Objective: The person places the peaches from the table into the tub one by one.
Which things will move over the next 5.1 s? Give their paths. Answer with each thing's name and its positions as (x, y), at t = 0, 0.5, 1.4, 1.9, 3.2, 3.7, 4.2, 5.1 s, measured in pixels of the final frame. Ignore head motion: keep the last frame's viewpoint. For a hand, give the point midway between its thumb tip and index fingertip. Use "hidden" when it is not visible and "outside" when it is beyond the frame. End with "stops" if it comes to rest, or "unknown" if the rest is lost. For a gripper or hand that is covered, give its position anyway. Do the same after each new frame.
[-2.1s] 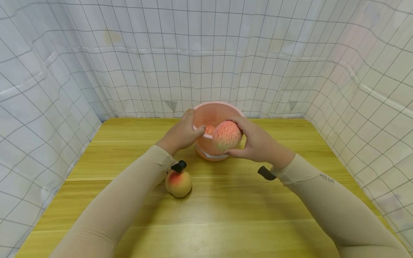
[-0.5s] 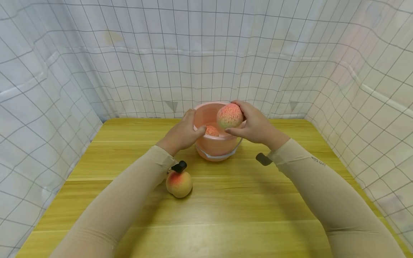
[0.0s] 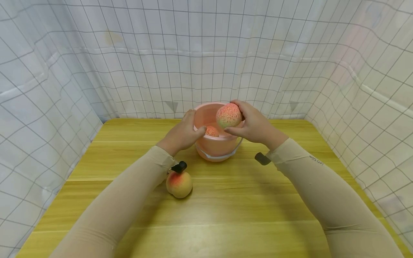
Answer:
pink speckled peach: (229, 117) (228, 116) (228, 116) (228, 116) (207, 133) stops
right hand: (219, 119) (218, 118) (218, 117) (218, 117) (227, 114) (228, 119) stops

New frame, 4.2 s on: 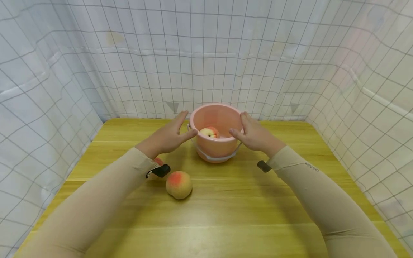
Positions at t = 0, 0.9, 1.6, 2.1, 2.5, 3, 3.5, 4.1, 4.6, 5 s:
yellow peach with red blush: (179, 185) (179, 185) (179, 185) (179, 185) (179, 185) (179, 185) (179, 185) (179, 186) (180, 181) (179, 168)
left hand: (186, 120) (174, 177) (178, 180) (178, 182) (177, 183) (177, 184) (177, 185) (177, 186) (178, 180) (177, 168)

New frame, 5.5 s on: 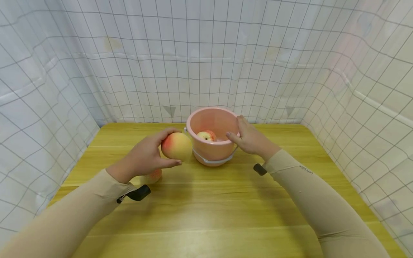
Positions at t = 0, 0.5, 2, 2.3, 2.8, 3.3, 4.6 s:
yellow peach with red blush: (177, 148) (186, 129) (204, 115) (207, 114) (207, 114) (208, 115) (210, 115)
left hand: (176, 148) (183, 130) (202, 114) (204, 113) stops

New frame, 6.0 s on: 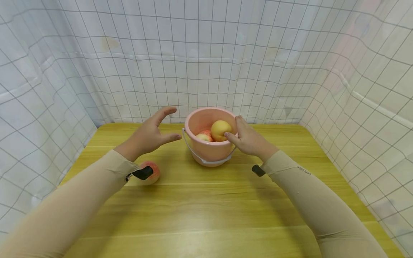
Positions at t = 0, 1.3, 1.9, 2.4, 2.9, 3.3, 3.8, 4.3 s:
left hand: (173, 122) (143, 162) (146, 169) (147, 172) stops

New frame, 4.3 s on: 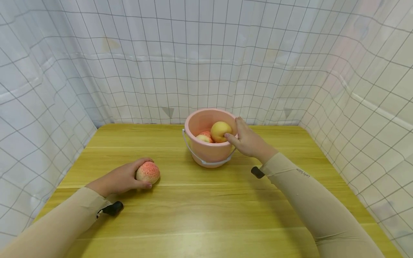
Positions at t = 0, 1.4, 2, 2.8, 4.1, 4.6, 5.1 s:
pink speckled peach: (148, 174) (148, 167) (149, 156) (154, 141) (171, 121) (181, 115) (192, 115)
left hand: (148, 174) (147, 166) (149, 156) (153, 140) (171, 121) (181, 116) (191, 115)

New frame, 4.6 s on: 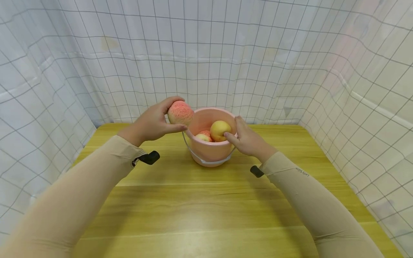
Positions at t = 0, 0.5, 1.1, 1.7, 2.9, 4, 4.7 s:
pink speckled peach: (181, 115) (191, 114) (202, 115) (207, 116) (209, 117) (209, 117) (217, 136)
left hand: (181, 115) (191, 114) (202, 115) (206, 116) (208, 115) (208, 115) (203, 111)

